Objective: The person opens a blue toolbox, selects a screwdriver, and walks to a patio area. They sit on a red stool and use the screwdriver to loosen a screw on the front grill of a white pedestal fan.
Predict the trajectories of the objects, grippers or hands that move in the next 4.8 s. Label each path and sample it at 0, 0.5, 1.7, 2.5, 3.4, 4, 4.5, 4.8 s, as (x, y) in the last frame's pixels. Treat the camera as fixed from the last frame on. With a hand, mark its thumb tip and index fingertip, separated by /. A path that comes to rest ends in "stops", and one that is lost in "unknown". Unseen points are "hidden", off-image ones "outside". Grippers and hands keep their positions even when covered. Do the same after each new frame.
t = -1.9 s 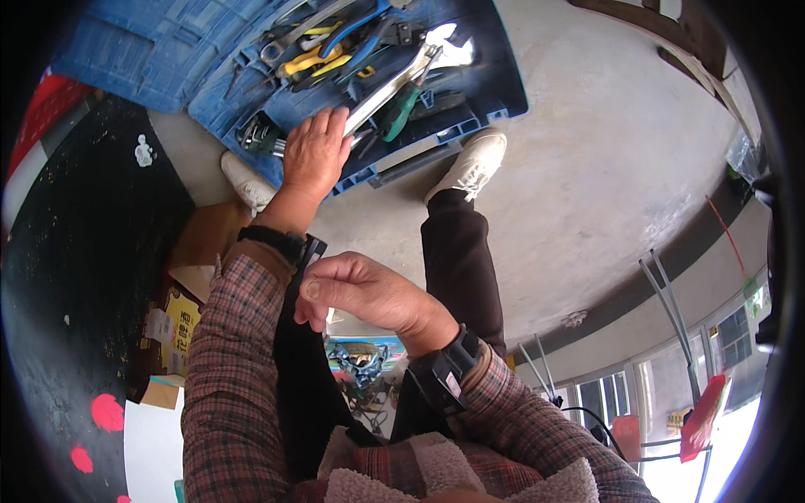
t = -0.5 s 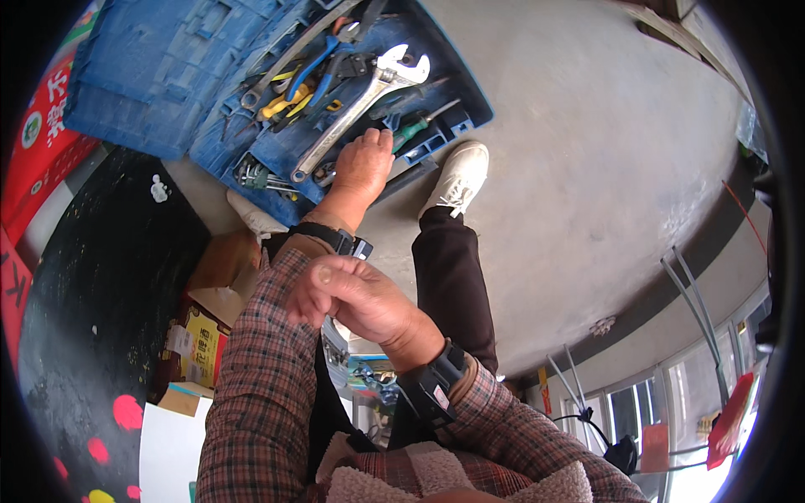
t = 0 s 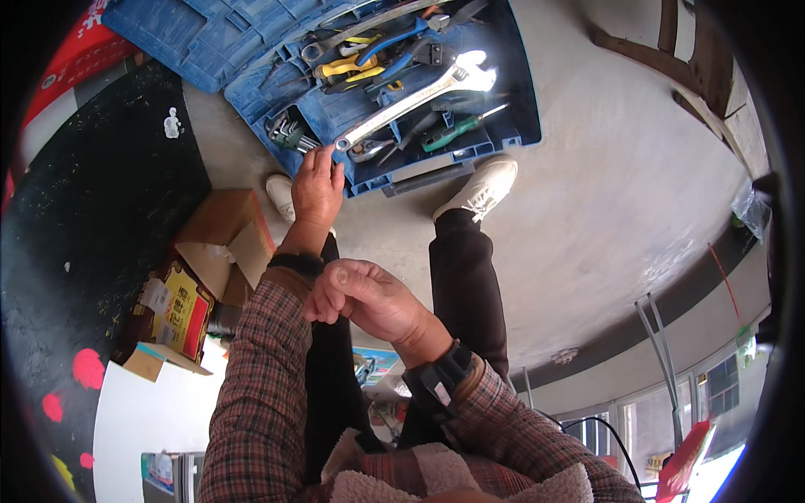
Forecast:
hex key set in green holder: (291, 135) (291, 135) (303, 131) (278, 167) (284, 153) (278, 145) (264, 153) (275, 141)
left hand: (343, 163)/(336, 145) (357, 123)/(348, 107) (323, 140)/(323, 141) (310, 176)/(307, 179) (326, 157)/(324, 161) (320, 148)/(308, 142) (297, 143)/(294, 131) (278, 99)/(273, 86)
right hand: (342, 261)/(339, 301) (335, 262)/(325, 265) (322, 262)/(311, 270) (324, 260)/(313, 270) (324, 257)/(312, 266) (328, 256)/(316, 264) (338, 247)/(323, 256) (355, 239)/(336, 249)

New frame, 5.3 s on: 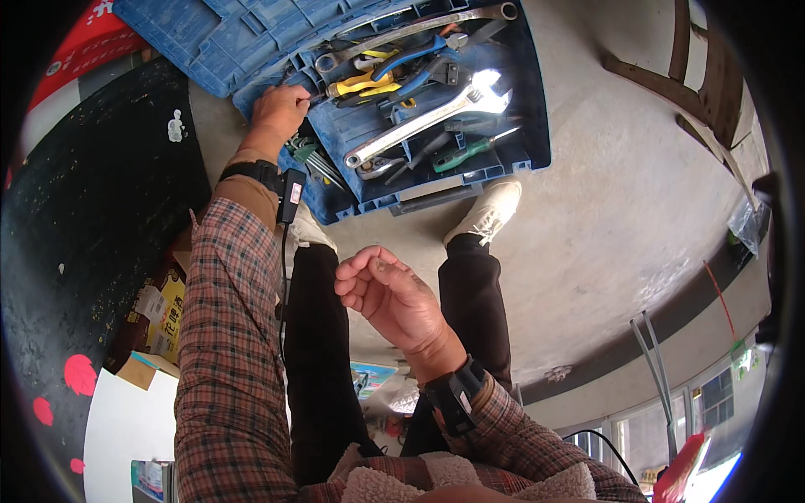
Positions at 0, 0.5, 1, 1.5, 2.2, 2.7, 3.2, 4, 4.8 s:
yellow-handled screwdriver: (343, 87) (331, 110) (380, 194) (389, 273) (407, 262) (405, 262) (404, 263) (406, 261) (392, 261)
blue-handled pliers: (415, 63) (415, 63) (415, 63) (415, 63) (451, 93) (458, 108) (463, 101) stops
left hand: (303, 100)/(303, 94) (307, 127)/(302, 121) (350, 176)/(346, 172) (383, 120)/(380, 111) (430, 105)/(410, 104) (438, 118)/(422, 110) (412, 82)/(405, 70) (414, 72)/(409, 60) (291, 95)/(283, 91)
right hand: (378, 259)/(359, 265) (376, 257)/(355, 263) (413, 246)/(412, 228) (393, 246)/(375, 243) (428, 236)/(414, 230) unknown

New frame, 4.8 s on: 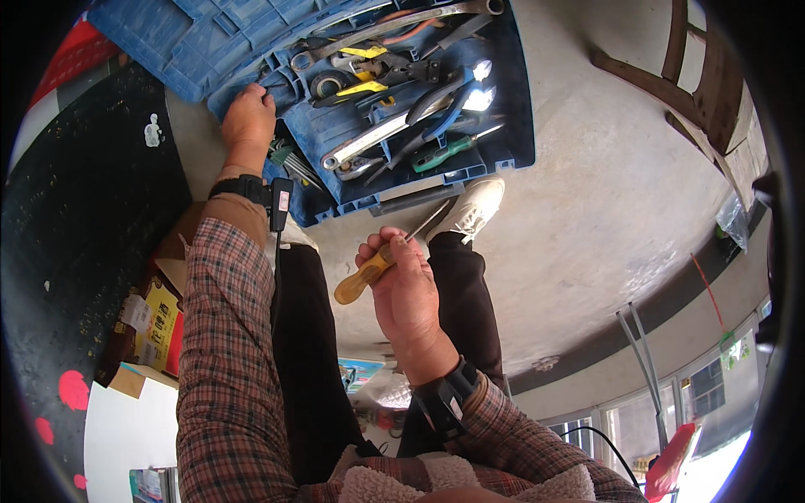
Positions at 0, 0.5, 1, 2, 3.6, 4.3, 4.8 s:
long silver ring wrench: (395, 25) (395, 25) (395, 25) (403, 20) (374, 27) (361, 31) (355, 46)
yellow and black snips: (380, 70) (380, 70) (380, 70) (400, 68) (366, 91) stops
left hand: (268, 95)/(260, 91) (346, 78)/(344, 63) (371, 79)/(367, 65) (352, 63)/(358, 48) (322, 58)/(320, 44) (320, 71)/(314, 49) (312, 75)/(306, 60)

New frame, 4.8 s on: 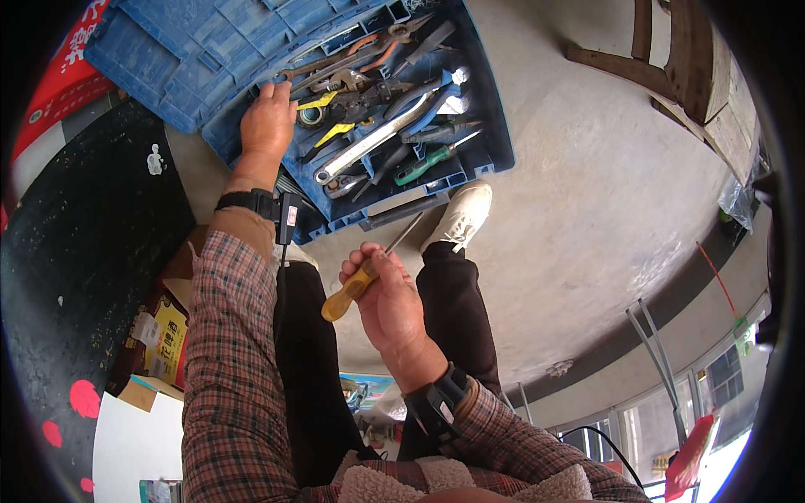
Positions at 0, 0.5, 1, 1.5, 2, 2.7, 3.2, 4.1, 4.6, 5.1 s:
yellow-handled screwdriver: (358, 283) (347, 279) (349, 262) (340, 250) (346, 249) (439, 312) (600, 473) (673, 460) hidden hidden
long silver ring wrench: (330, 70) (311, 80) (311, 80) (311, 80) (311, 80) (311, 80) hidden hidden hidden hidden
left hand: (295, 101)/(288, 87) (267, 153)/(260, 121) (155, 70)/(141, 49) unknown
right hand: (379, 251)/(364, 250) (374, 244)/(358, 241) (376, 226)/(364, 221) (371, 212)/(354, 208) (378, 209)/(363, 206) (490, 268)/(472, 261) (627, 457)/(621, 456) (688, 451)/(688, 449) unknown

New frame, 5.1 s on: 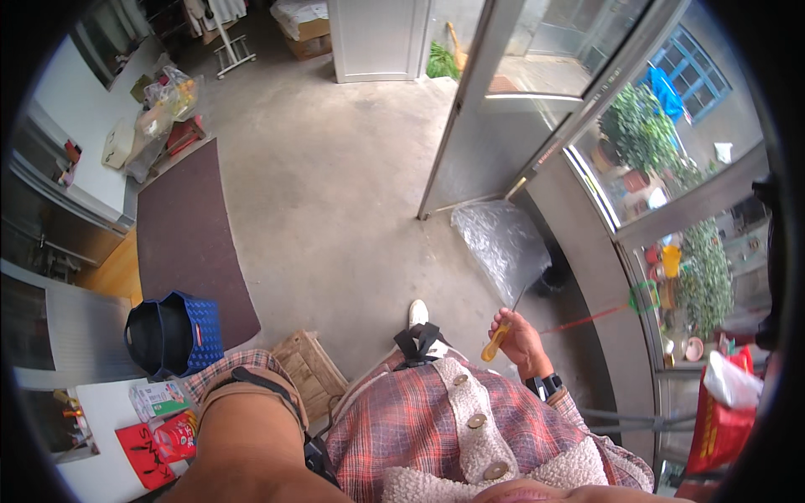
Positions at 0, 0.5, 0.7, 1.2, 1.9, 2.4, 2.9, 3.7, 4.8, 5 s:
yellow-handled screwdriver: (499, 334) (454, 207) (419, 171) (390, 109) (442, 96) (460, 80) (479, 71) (524, 70) (568, 95) (576, 105)
left hand: outside (175, 187)/(182, 183) (166, 85)/(172, 86) outside outside (424, 25)/(427, 26) (443, 36)/(446, 37) (477, 39)/(479, 41) (541, 63)/(542, 65) (554, 72)/(555, 74)
right hand: (506, 311)/(501, 313) (451, 187)/(447, 189) (418, 153)/(415, 156) (394, 97)/(392, 99) (457, 92)/(455, 93) (476, 81)/(474, 81) (495, 74)/(493, 74) (537, 74)/(535, 74) (577, 100)/(576, 100) (585, 110)/(584, 110)

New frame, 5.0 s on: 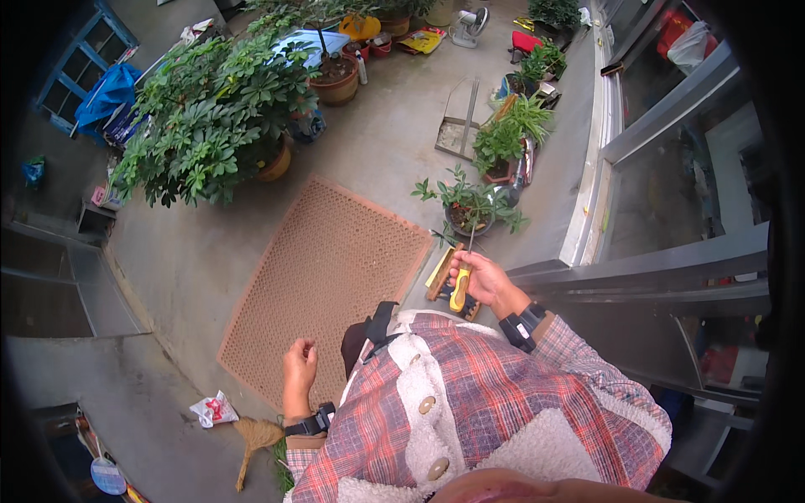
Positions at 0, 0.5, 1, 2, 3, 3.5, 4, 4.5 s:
yellow-handled screwdriver: (462, 282) (419, 205) (396, 136) (419, 29) outside outside outside outside
left hand: (311, 349)/(309, 343) (289, 248)/(289, 244) (331, 124)/(332, 121) (414, 29)/(417, 27) outside outside outside outside
right hand: (463, 255)/(457, 257) (427, 186)/(421, 187) (407, 123)/(400, 123) (428, 28)/(423, 27) (489, 33)/(486, 35) (500, 14)/(500, 18) (518, 14)/(517, 19) (519, 3)/(517, 5)

